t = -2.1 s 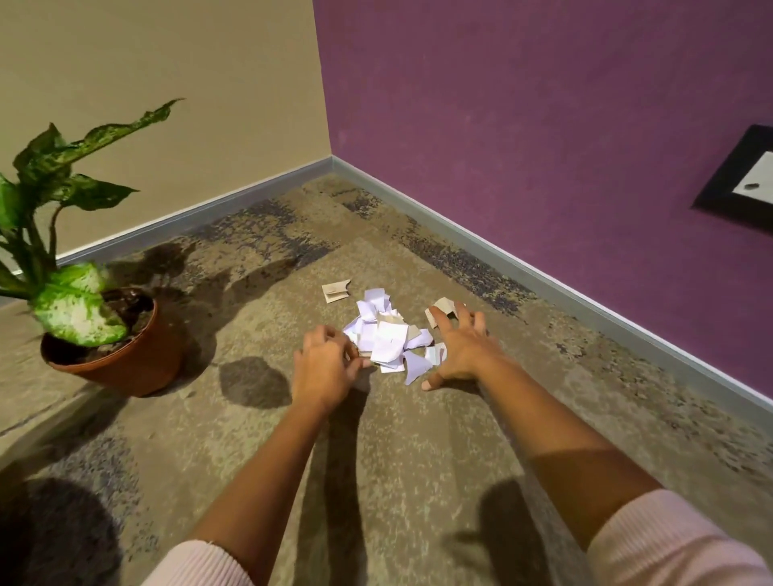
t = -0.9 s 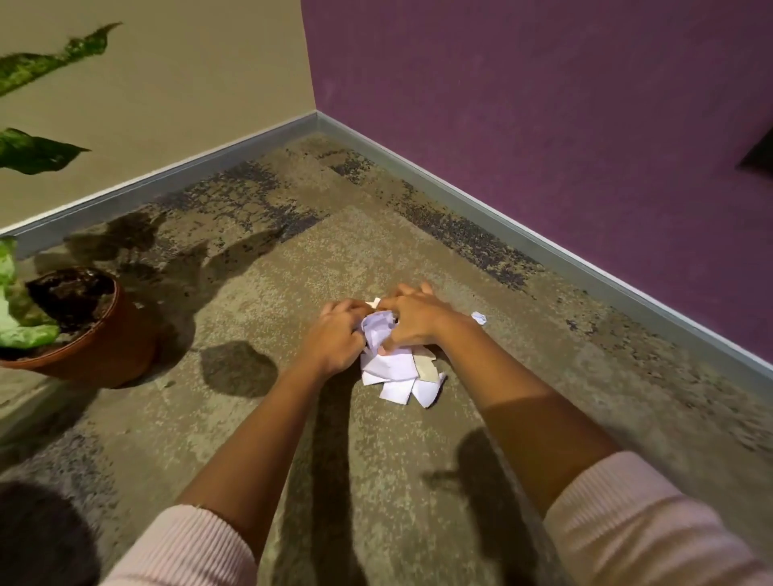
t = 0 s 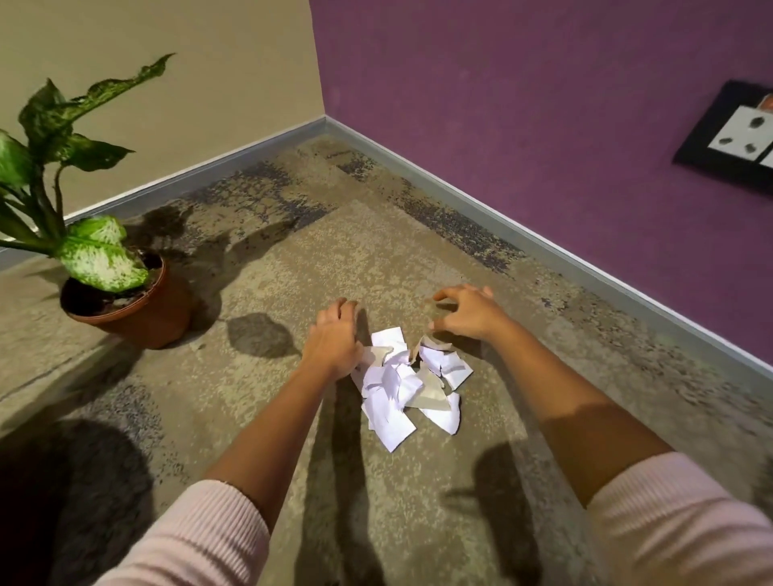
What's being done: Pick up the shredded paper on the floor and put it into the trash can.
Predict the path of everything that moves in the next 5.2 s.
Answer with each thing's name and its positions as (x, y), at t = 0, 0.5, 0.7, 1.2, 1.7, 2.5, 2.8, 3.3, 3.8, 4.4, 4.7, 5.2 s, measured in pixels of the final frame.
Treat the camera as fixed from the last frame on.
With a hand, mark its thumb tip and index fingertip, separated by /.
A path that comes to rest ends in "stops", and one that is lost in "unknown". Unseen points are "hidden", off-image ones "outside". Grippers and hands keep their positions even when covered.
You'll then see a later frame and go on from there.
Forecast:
bunch of torn paper scraps: (399, 381) (400, 384) (400, 405) (401, 404) (399, 403) (257, 410) (214, 396) (178, 358) outside outside outside hidden
left hand: (353, 342)/(349, 304) (379, 348)/(386, 327) (409, 375)/(395, 349) (395, 440)/(391, 367) (390, 416)/(393, 389) (240, 431)/(232, 409) (198, 422)/(186, 396) (146, 398)/(127, 376) outside outside outside outside
right hand: (431, 326)/(434, 297) (396, 326)/(400, 325) (392, 350)/(395, 348) (421, 438)/(404, 371) (414, 414)/(399, 393) (283, 426)/(265, 404) (230, 392)/(231, 369) (211, 326)/(211, 305) outside outside outside outside

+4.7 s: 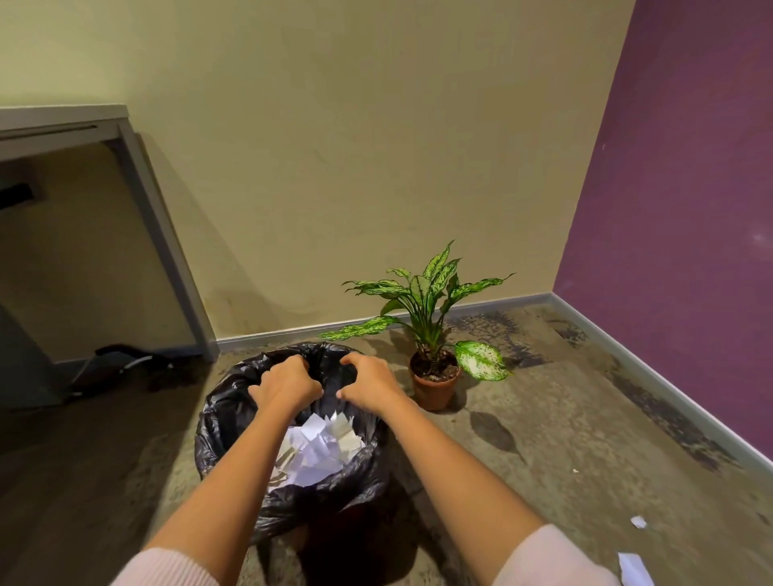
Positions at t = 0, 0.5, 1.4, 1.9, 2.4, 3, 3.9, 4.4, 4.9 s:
large white paper scrap: (634, 570) (634, 570) (634, 570) (631, 577) (631, 577) (593, 582) hidden hidden hidden
left hand: (316, 389)/(306, 373) (458, 382)/(451, 370) (569, 486)/(579, 461) (573, 488)/(576, 488) (547, 511)/(555, 516) (502, 536)/(507, 534) (379, 369)/(378, 365) (302, 390)/(307, 383) (347, 386)/(349, 377)
right hand: (341, 391)/(346, 357) (470, 394)/(464, 379) (642, 536)/(620, 507) (614, 532)/(624, 533) outside/(625, 568) outside (389, 366)/(379, 366) (325, 396)/(322, 381) (404, 381)/(387, 381)

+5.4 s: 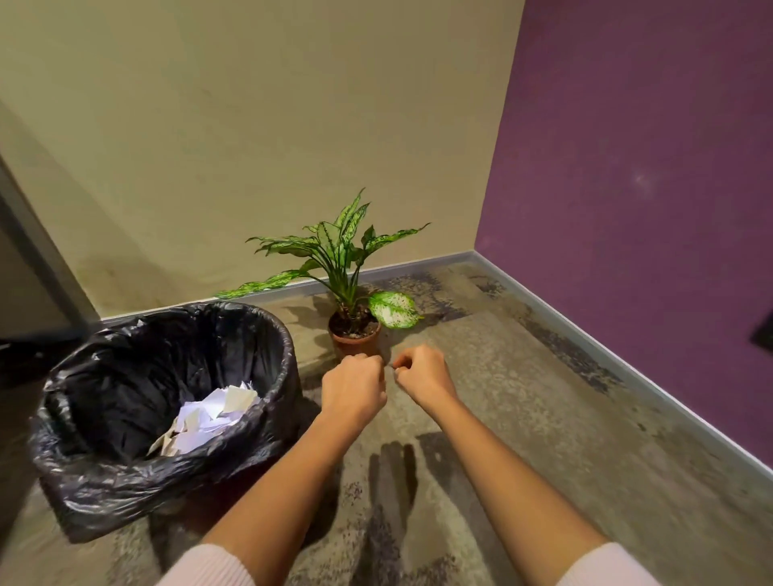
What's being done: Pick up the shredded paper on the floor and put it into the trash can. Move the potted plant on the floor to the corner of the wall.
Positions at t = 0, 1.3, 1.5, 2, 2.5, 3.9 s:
leafy plant in terracotta pot: (355, 326) (355, 326) (355, 326) (355, 326) (355, 324) (467, 265)
left hand: (380, 379)/(378, 374) (408, 361)/(396, 360) (384, 355)/(377, 358) (357, 343)/(358, 348) (350, 342)/(348, 349) (443, 271)/(452, 273)
right hand: (403, 373)/(390, 372) (436, 336)/(427, 341) (420, 322)/(409, 328) (391, 309)/(388, 314) (377, 320)/(379, 324) (485, 275)/(484, 279)

